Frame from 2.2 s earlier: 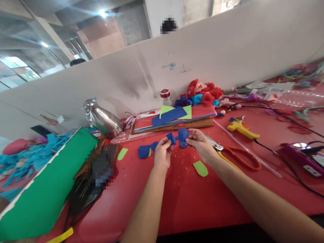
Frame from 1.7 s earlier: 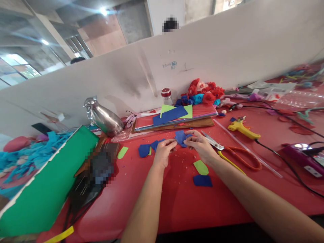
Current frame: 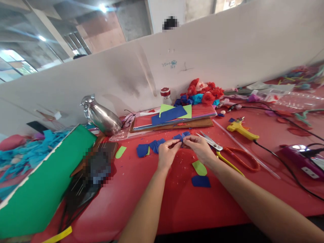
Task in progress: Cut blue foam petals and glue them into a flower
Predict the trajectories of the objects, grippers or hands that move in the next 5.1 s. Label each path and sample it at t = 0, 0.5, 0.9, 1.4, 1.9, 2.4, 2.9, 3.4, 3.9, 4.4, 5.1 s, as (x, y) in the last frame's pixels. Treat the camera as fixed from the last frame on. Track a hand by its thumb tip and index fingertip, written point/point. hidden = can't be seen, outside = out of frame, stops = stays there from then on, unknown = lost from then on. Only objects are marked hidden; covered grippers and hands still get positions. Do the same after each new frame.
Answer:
blue foam scraps: (187, 134) (187, 134) (187, 134) (187, 134) (187, 134) (187, 134) (187, 134) (186, 135) (184, 130) (179, 129) (178, 124)
left hand: (181, 143)/(181, 140) (173, 140)/(172, 141) (167, 138)/(166, 140) (182, 142)/(182, 140) (177, 142)/(179, 143) (175, 148)/(177, 145) (178, 150)/(183, 147) (185, 152)/(187, 148) (182, 154)/(185, 151) (187, 152)/(184, 145) (186, 150)/(184, 142)
right hand: (182, 140)/(183, 142) (186, 138)/(188, 139) (190, 136)/(192, 137) (183, 141)/(183, 142) (196, 132)/(195, 132) (186, 149)/(181, 144) (186, 145)/(188, 141) (193, 137)/(191, 136) (185, 131)/(184, 133) (184, 129)/(183, 129) (181, 125)/(179, 125)

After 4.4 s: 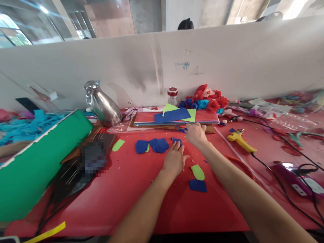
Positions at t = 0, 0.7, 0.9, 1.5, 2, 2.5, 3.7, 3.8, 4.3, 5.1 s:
squarish blue foam piece: (198, 185) (198, 185) (198, 185) (198, 185) (198, 185) (198, 185) (198, 185) (198, 185) (199, 187) (189, 172)
blue foam scraps: (182, 130) (182, 126) (192, 135) (177, 162) (174, 161) (176, 161) (172, 167) (170, 166) (155, 184) hidden
left hand: (186, 154)/(184, 147) (186, 153)/(185, 144) (176, 148)/(177, 141) (170, 154)/(178, 150) (162, 153)/(174, 151) (170, 156)/(174, 154) (172, 159)/(175, 158) (172, 159)/(174, 159) (164, 177)/(165, 179) (186, 181)/(186, 173)
right hand: (186, 131)/(184, 132) (184, 127)/(182, 127) (192, 136)/(192, 137) (180, 161)/(176, 157) (182, 160)/(182, 153) (182, 161)/(181, 155) (189, 162)/(183, 158) (200, 164)/(194, 159) (206, 187)/(202, 187) (194, 175)/(192, 177)

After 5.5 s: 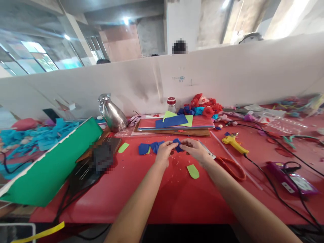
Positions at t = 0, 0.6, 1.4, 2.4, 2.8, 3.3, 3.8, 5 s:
right hand: (180, 144)/(180, 146) (182, 148)/(182, 146) (180, 147)/(181, 151) (181, 149)/(181, 149) (179, 152)/(180, 148) (181, 151)/(180, 147) (178, 152)/(179, 148) (180, 148)/(181, 149)

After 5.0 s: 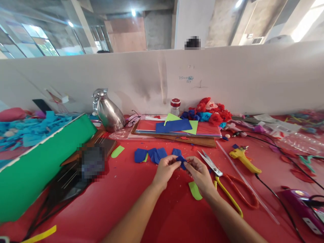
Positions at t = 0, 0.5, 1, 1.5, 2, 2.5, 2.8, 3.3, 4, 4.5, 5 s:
green petal template: (195, 190) (195, 190) (195, 190) (195, 190) (195, 190) (195, 190) (195, 190) (195, 190) (195, 190) (183, 174) (175, 175)
left hand: (183, 163)/(182, 163) (180, 159)/(177, 163) (182, 161)/(179, 159) (180, 161)/(178, 157) (181, 161)/(180, 161) (185, 164)/(183, 162) (183, 161)/(181, 163) (181, 161)/(182, 162) outside (156, 169)/(163, 167) (160, 130)/(158, 128)
right hand: (183, 162)/(184, 163) (181, 164)/(182, 163) (182, 163)/(183, 161) (183, 164)/(184, 161) (183, 163)/(184, 161) (186, 162)/(187, 161) (186, 162)/(187, 161) (183, 168)/(182, 167) (201, 187)/(202, 183) (186, 175)/(185, 180) (177, 177)/(173, 178)

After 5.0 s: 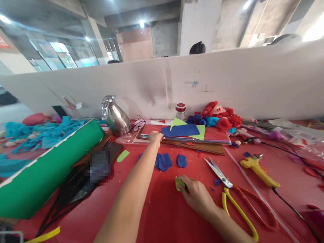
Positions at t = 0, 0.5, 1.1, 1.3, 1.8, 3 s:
green petal template: (180, 183) (178, 188) (179, 197) stops
long blue foam sheet: (180, 131) (188, 136) (198, 150) (209, 156) (210, 158) (205, 160)
left hand: (165, 134)/(163, 132) (181, 141)/(181, 140) (192, 165)/(188, 158) (199, 175)/(196, 165) (190, 166)/(190, 162) (187, 162)/(191, 158)
right hand: (182, 186)/(178, 186) (179, 191)/(174, 183) (192, 176)/(191, 170) (205, 160)/(202, 160) (204, 160)/(203, 159) (201, 161)/(204, 162)

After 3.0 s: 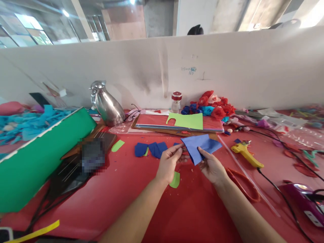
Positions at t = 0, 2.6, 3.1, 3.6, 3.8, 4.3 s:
yellow and red handled scissors: (231, 175) (215, 184) (217, 187) (218, 189) (220, 192) (220, 197)
long blue foam sheet: (200, 146) (203, 140) (202, 143) (209, 145) (205, 150) (211, 150)
left hand: (184, 148)/(187, 145) (180, 146)/(177, 144) (179, 145)/(176, 144) (186, 153)/(177, 138) (190, 156)/(186, 140) (197, 163)/(188, 140)
right hand: (196, 147)/(199, 148) (215, 189)/(206, 176) unknown

